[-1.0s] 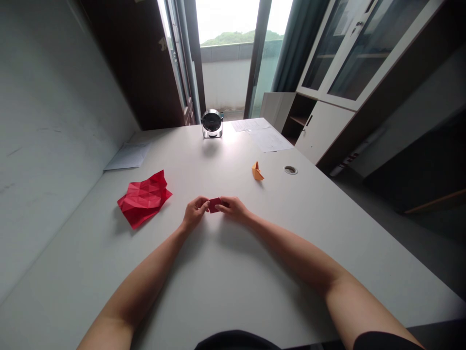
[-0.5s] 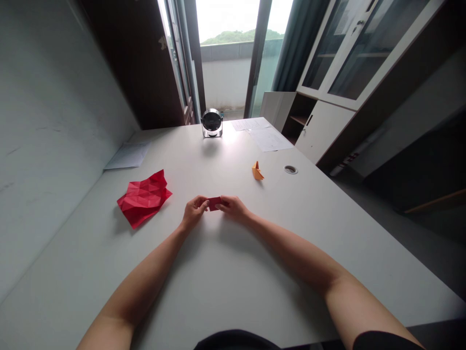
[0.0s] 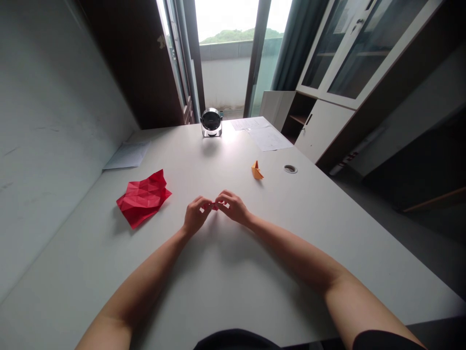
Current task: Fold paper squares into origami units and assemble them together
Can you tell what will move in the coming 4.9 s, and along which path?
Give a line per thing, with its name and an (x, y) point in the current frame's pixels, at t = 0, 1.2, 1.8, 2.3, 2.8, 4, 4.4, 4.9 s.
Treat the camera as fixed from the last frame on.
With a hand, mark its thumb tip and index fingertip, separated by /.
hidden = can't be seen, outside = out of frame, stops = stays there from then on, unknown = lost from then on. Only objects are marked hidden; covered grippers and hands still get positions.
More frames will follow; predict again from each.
red origami paper boat: (215, 206) (211, 204) (211, 205) (210, 199) (210, 198) (214, 202) stops
left hand: (213, 205)/(214, 207) (203, 198)/(202, 198) (205, 199)/(205, 200) (197, 195)/(197, 197) (200, 199)/(201, 192) (212, 204)/(212, 205) stops

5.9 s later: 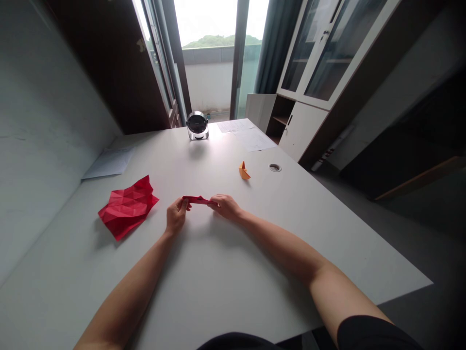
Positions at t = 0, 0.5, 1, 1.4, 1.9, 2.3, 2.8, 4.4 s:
red origami paper boat: (199, 200) (197, 199) (199, 196) (229, 178) stops
creased red paper sheet: (128, 204) (128, 204) (128, 204) (128, 204) (132, 200) (171, 188) (191, 200) (204, 200)
left hand: (187, 201)/(191, 204) (185, 200)/(186, 203) (178, 199)/(181, 197) (160, 198)/(154, 190) (152, 197)/(150, 192) (184, 200)/(186, 189) (208, 215)/(213, 204) (186, 200)/(182, 192)
right hand: (209, 205)/(213, 208) (211, 204)/(214, 208) (214, 200)/(215, 204) (231, 184)/(234, 187) (233, 181)/(235, 187) (218, 195)/(216, 190) (212, 206)/(207, 202) (219, 191)/(218, 185)

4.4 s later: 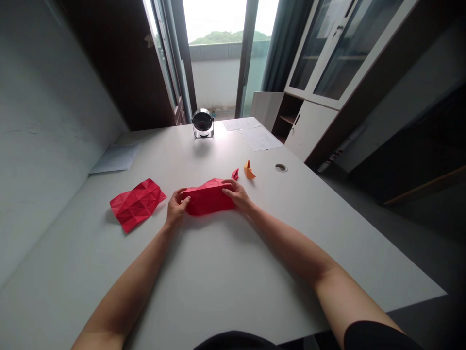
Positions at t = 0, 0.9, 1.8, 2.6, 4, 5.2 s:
left hand: (190, 197)/(187, 189) (187, 195)/(186, 197) (199, 201)/(182, 184) unknown
right hand: (224, 190)/(222, 184) (224, 189)/(225, 189) (224, 187)/(230, 191) (223, 188)/(229, 192) (217, 193)/(219, 198) (211, 205)/(209, 205)

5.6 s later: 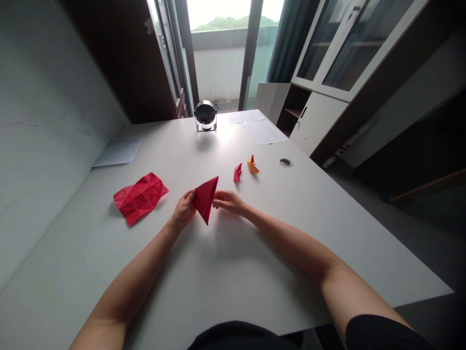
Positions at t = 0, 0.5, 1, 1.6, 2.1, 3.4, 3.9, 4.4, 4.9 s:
creased red paper sheet: (205, 198) (215, 198) (220, 198) (212, 205) (215, 201) (207, 197) (210, 196) stops
left hand: (195, 190)/(198, 191) (203, 195)/(205, 194) (216, 207)/(214, 191) (209, 201)/(209, 188) (210, 202)/(211, 189) (202, 198)/(201, 192) (205, 198)/(206, 190) stops
right hand: (213, 203)/(211, 203) (214, 201)/(213, 201) (220, 200)/(218, 199) (216, 201)/(216, 199) (218, 196)/(221, 195) (219, 196)/(215, 193) (219, 193)/(218, 189) (221, 187)/(222, 189) (220, 188)/(221, 191)

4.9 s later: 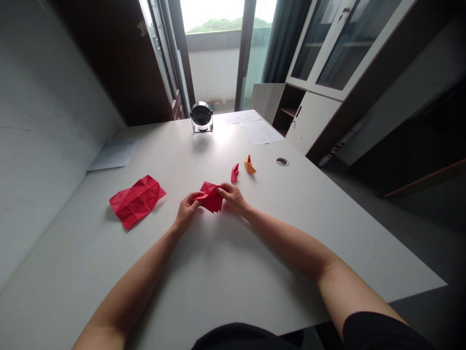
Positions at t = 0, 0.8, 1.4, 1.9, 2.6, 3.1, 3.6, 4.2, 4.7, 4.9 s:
creased red paper sheet: (210, 197) (210, 198) (212, 196) (209, 208) (209, 209) (208, 200) (202, 187) (211, 195) stops
left hand: (202, 199)/(203, 194) (200, 199)/(203, 195) (202, 199)/(200, 201) (205, 201)/(206, 201) (203, 199)/(204, 202) (196, 195)/(199, 197) (193, 193)/(195, 195) (204, 200)/(204, 195) (207, 203)/(206, 194) (207, 203)/(205, 191)

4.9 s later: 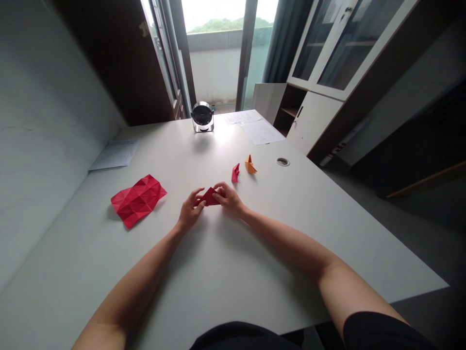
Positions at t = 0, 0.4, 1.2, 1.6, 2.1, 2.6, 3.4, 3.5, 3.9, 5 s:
creased red paper sheet: (211, 197) (211, 197) (211, 192) (212, 193) (215, 195) (215, 197) (209, 200) (207, 199) (213, 201) (201, 203)
right hand: (212, 195)/(215, 191) (214, 193)/(215, 191) (214, 195)/(211, 186) (213, 195)/(211, 187) (214, 199)/(210, 192) (217, 201)/(208, 186) (214, 198)/(212, 194) (211, 199)/(210, 194) (214, 197)/(213, 192) (209, 204)/(207, 202)

